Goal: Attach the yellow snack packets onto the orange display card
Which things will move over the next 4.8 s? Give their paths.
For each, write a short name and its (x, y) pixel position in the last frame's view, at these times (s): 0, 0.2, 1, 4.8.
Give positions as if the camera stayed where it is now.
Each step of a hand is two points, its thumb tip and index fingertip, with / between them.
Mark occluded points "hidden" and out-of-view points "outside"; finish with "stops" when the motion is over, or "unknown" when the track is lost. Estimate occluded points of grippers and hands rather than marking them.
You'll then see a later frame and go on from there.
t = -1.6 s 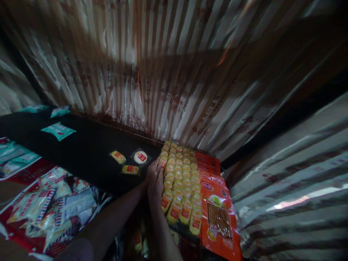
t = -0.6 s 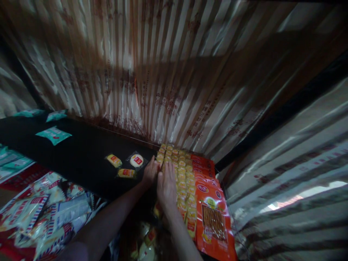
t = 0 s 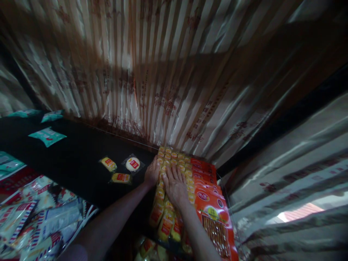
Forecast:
yellow snack packet with red label: (159, 164) (159, 164) (158, 164) (152, 173)
left hand: (157, 163)/(158, 156) (156, 163)/(158, 157) (154, 159)/(154, 154) outside/(131, 258)
right hand: (165, 176)/(167, 167) (165, 176)/(168, 166) (171, 170)/(173, 163) outside/(132, 259)

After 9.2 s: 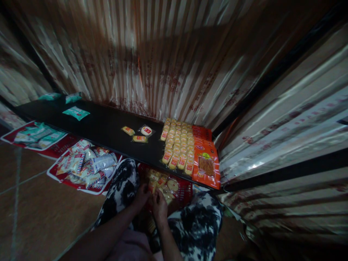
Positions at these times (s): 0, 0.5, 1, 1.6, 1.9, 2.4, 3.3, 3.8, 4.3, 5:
yellow snack packet with red label: (153, 188) (152, 184) (151, 177) (152, 167) (152, 161) (154, 155) (158, 145) (161, 142) (162, 139) (164, 138)
left hand: (151, 192)/(150, 187) (148, 189)/(149, 184) (147, 182)/(147, 177) (149, 172)/(149, 169) (150, 165)/(150, 162) (151, 159)/(152, 155) (156, 149)/(158, 147) (159, 146)/(161, 144) unknown
right hand: (154, 194)/(154, 189) (155, 191)/(155, 187) (155, 185)/(154, 179) (156, 176)/(154, 170) (156, 170)/(155, 164) (156, 165)/(156, 158) (155, 154)/(156, 149) (156, 151)/(157, 145) (156, 148)/(158, 142) (167, 140)/(168, 135)

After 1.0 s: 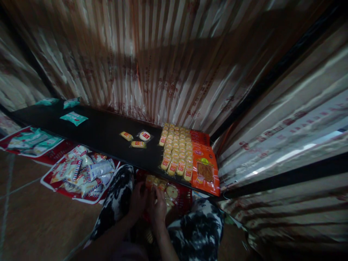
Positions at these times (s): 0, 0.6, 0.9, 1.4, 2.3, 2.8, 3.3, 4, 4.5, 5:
yellow snack packet with red label: (149, 184) (150, 173) (151, 168) (153, 161) (156, 151) (159, 148) (160, 146) stops
left hand: (145, 189)/(146, 184) (147, 179)/(148, 176) (149, 171)/(149, 169) (149, 165)/(151, 161) (154, 154)/(156, 153) (157, 151)/(159, 150) unknown
right hand: (153, 192)/(153, 186) (154, 183)/(153, 177) (155, 177)/(153, 171) (155, 172)/(154, 164) (153, 160)/(154, 155) (154, 156)/(156, 150) (155, 154)/(157, 147) (166, 145)/(167, 140) stops

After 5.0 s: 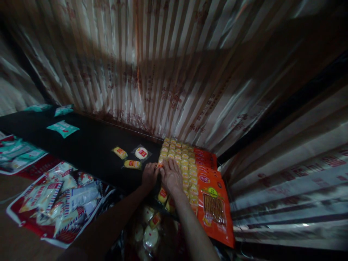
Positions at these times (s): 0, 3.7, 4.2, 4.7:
right hand: (163, 168)/(164, 160) (142, 240)/(143, 221) (148, 239)/(151, 222) (149, 244)/(156, 225)

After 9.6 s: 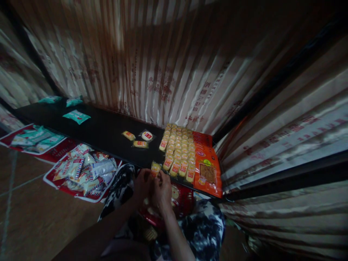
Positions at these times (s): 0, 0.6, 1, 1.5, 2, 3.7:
yellow snack packet with red label: (156, 169) (156, 159) (157, 155) (159, 149) (161, 147) (163, 149)
left hand: (151, 175)/(152, 173) (153, 163)/(153, 162) (154, 157)/(154, 157) (157, 153)/(158, 153) (159, 152)/(160, 151) (159, 153)/(161, 150)
right hand: (157, 178)/(158, 170) (157, 167)/(158, 159) (157, 164)/(159, 156) (159, 157)/(160, 152) (159, 154)/(158, 149) (157, 158)/(157, 151)

